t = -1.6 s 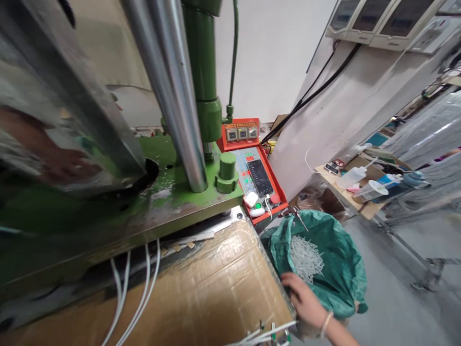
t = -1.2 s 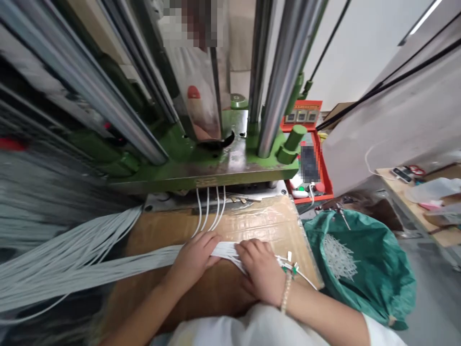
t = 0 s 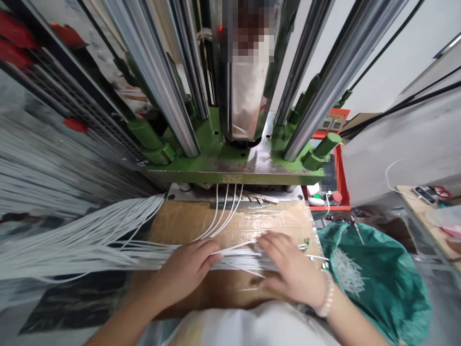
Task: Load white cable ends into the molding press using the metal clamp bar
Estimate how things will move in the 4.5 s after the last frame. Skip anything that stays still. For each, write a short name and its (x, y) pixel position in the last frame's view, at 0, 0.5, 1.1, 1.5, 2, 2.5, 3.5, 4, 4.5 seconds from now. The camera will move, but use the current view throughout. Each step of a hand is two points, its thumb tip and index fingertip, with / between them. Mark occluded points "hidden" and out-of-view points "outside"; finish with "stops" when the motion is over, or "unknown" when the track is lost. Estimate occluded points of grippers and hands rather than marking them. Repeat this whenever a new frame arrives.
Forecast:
metal clamp bar with pegs: (260, 198) (260, 198) (260, 198) (260, 198) (259, 210) (264, 212) stops
large bundle of white cables: (169, 258) (190, 257) (190, 257) (201, 266) (218, 256) stops
bunch of four white cables: hidden (237, 286) (252, 260) (243, 249) (242, 248) (239, 256) (238, 247) stops
left hand: (219, 255)/(216, 263) (266, 256)/(263, 265) (268, 230)/(262, 241) (247, 214)/(251, 225) (262, 222)/(255, 232) (269, 232)/(266, 239) (263, 222)/(256, 229) stops
right hand: (261, 276)/(256, 244) (264, 241)/(256, 233) (266, 225)/(255, 205) (271, 265)/(270, 271) (268, 226)/(263, 218) (267, 215)/(257, 213) (267, 215)/(256, 213) (266, 217)/(256, 213) (266, 220)/(257, 212)

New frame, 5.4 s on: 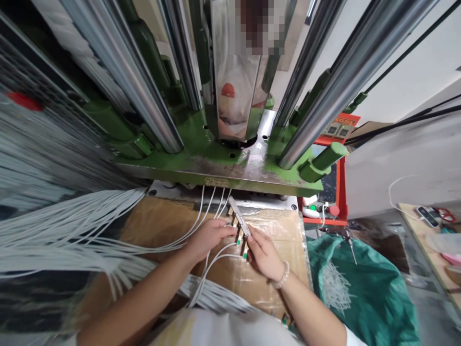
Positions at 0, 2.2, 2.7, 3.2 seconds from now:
metal clamp bar with pegs: (243, 225) hidden (250, 254) (250, 254)
bunch of four white cables: (203, 219) hidden (206, 231) hidden
bunch of four white cables: (207, 263) hidden (222, 274) (222, 274)

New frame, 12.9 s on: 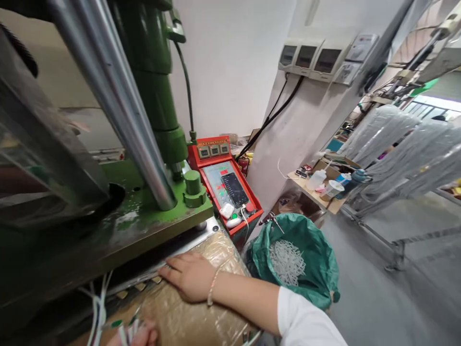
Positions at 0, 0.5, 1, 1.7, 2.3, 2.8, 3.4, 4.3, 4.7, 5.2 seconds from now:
metal clamp bar with pegs: (140, 278) (140, 278) (152, 272) (183, 277) (187, 278) (188, 280) (184, 284) (190, 283) (196, 280) (197, 279)
bunch of four white cables: hidden hidden hidden (170, 323) (168, 325) (153, 325) outside outside (170, 343) (172, 332)
right hand: (172, 284)/(161, 272) (233, 200)/(227, 192) (198, 251)/(193, 244) (190, 294)/(179, 280) (188, 283)/(179, 280) (185, 286)/(177, 279) (187, 288)/(179, 281) (195, 289)/(186, 281) (199, 286)/(191, 279) (201, 285)/(193, 277)

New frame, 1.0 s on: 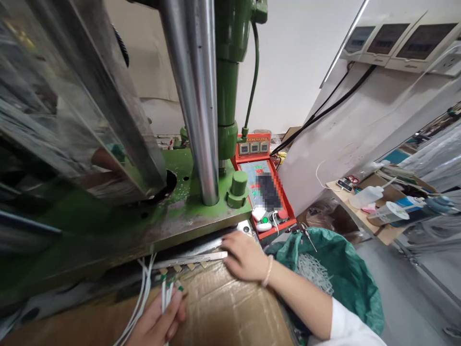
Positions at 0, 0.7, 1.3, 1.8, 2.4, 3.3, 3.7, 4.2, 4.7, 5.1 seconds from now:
metal clamp bar with pegs: (194, 259) (219, 271) (221, 273) (222, 274) (217, 276) (221, 275) stops
bunch of four white cables: hidden (199, 302) (197, 303) (186, 299) (177, 333) (187, 321) (196, 318) (198, 308) (198, 315) (199, 317)
right hand: (231, 246)/(227, 237) (221, 287)/(211, 268) (220, 276)/(211, 268) (218, 278)/(210, 267) (219, 281)/(211, 269) (225, 282)/(216, 269) (227, 279)/(219, 268) (229, 279)/(221, 266) (229, 281)/(221, 269) (229, 283)/(220, 272)

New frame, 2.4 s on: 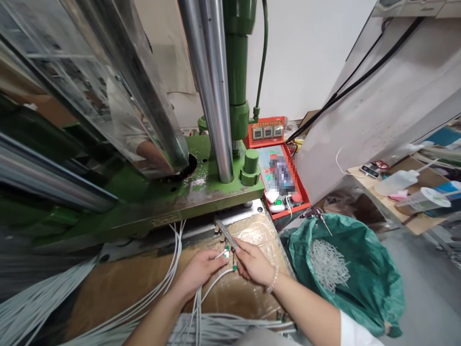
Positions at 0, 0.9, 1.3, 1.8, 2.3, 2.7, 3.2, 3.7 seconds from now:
metal clamp bar with pegs: (233, 243) (236, 245) (240, 243) (241, 243) (240, 244) (239, 245) (240, 245) (240, 260)
bunch of four white cables: (176, 257) (176, 257) (176, 257) (176, 257) (176, 257) (176, 257) (176, 257) (185, 245)
bunch of four white cables: (202, 285) (210, 279) (217, 278) (218, 271) (219, 277) (219, 278) (219, 279) (219, 283)
left hand: (230, 257)/(225, 268) (228, 251)/(227, 256) (241, 257)/(235, 265) (236, 249)/(232, 254) (236, 250)/(230, 256) (234, 249)/(230, 253) (226, 245)/(229, 250) (217, 244)/(217, 239)
right hand: (234, 248)/(227, 239) (239, 250)/(232, 241) (242, 249)/(235, 241) (243, 249)/(236, 240) (244, 251)/(237, 242) (243, 252)/(235, 244) (244, 252)/(237, 244) (247, 260)/(238, 250)

